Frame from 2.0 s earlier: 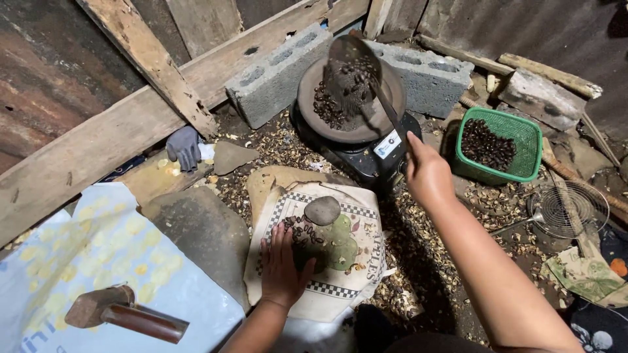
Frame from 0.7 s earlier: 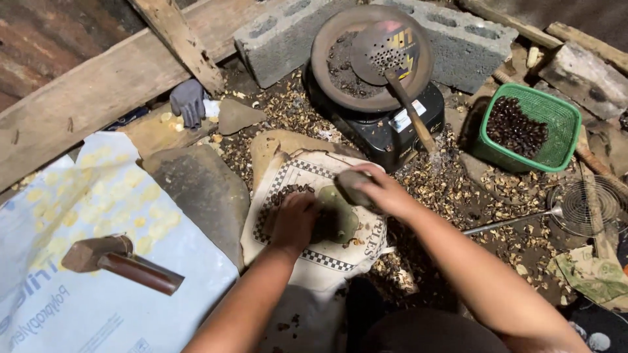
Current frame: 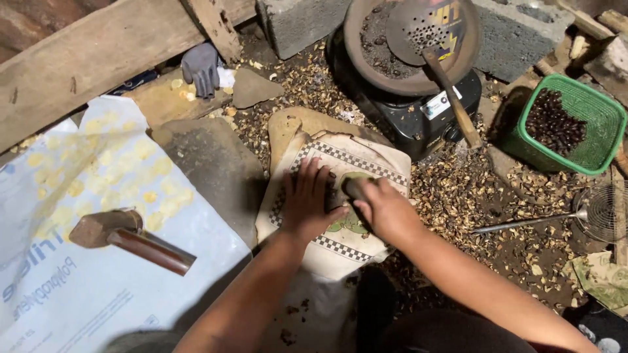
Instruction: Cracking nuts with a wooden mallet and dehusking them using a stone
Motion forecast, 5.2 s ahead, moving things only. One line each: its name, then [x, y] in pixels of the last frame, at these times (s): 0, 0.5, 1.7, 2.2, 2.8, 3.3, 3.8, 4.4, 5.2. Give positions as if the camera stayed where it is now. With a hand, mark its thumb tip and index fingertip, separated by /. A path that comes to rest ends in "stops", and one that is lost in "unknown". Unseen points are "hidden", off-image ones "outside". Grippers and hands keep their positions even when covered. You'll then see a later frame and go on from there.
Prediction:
round grey stone: [355, 188] [362, 184] hidden hidden hidden [375, 177] [396, 167] [365, 171] [360, 169]
right hand: [359, 200]/[361, 178] [362, 193]/[367, 173] [487, 81]/[488, 82] [476, 79]/[480, 81] [522, 87]/[531, 80] [418, 171]/[428, 153] [388, 168]/[396, 154] [356, 180]/[362, 153] [356, 178]/[362, 152]

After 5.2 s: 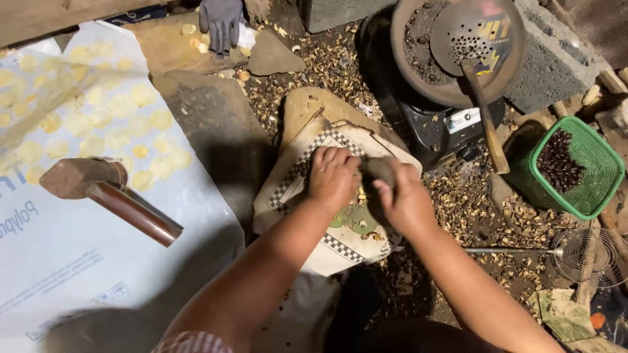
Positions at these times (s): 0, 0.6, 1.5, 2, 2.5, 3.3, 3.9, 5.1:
round grey stone: [379, 172] [373, 184] [365, 168] [375, 162] [352, 175] [364, 167] [355, 162] [377, 174]
left hand: [356, 177]/[356, 163] [355, 177]/[353, 171] [345, 177]/[347, 165] [334, 170]/[340, 163] [339, 178]/[341, 161] [341, 171]/[343, 164] [354, 204]/[356, 202] [296, 151]/[300, 147]
right hand: [375, 181]/[386, 155] [374, 198]/[378, 172] [365, 183]/[370, 160] [373, 175]/[383, 155] [354, 191]/[353, 168] [366, 181]/[372, 153] [355, 177]/[362, 161] [381, 193]/[387, 166]

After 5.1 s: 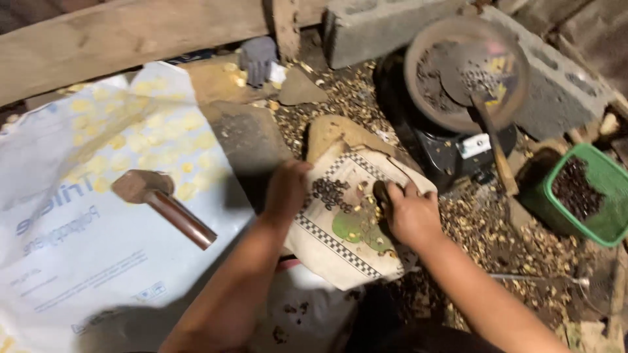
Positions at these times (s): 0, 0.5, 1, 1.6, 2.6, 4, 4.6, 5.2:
round grey stone: [383, 193] [393, 203] [390, 200] [386, 171] [372, 176] [441, 235] [426, 275] hidden
left hand: [306, 172]/[309, 168] [329, 191]/[328, 184] [374, 180]/[375, 178] [359, 174]/[363, 169] [337, 176]/[344, 169] [286, 282]/[294, 283] [242, 290]/[244, 282] [301, 330]/[290, 340]
right hand: [386, 211]/[391, 186] [394, 216]/[403, 194] [390, 215]/[399, 194] [383, 183]/[392, 161] [378, 191]/[380, 170] [436, 240]/[453, 228] [421, 277]/[442, 283] [388, 231]/[388, 228]

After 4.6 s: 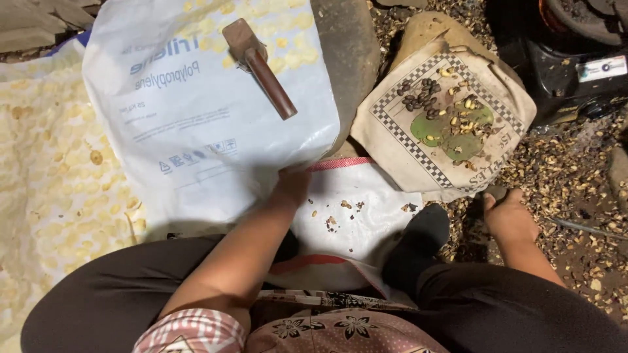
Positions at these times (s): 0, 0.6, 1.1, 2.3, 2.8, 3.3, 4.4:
handful of pale yellow nut kernels: hidden hidden hidden [399, 149] [409, 148] [402, 166] [404, 136]
left hand: [305, 177]/[306, 172] [358, 213]/[345, 221] [417, 153]/[419, 152] [413, 124]/[421, 138] [408, 124]/[422, 131] [405, 157]/[407, 159] [397, 112]/[414, 112]
right hand: [491, 194]/[513, 204] [469, 137]/[471, 133] [476, 142]/[478, 138] [484, 109]/[483, 106] [457, 120]/[449, 118] [442, 108]/[444, 107] [438, 124]/[435, 117]

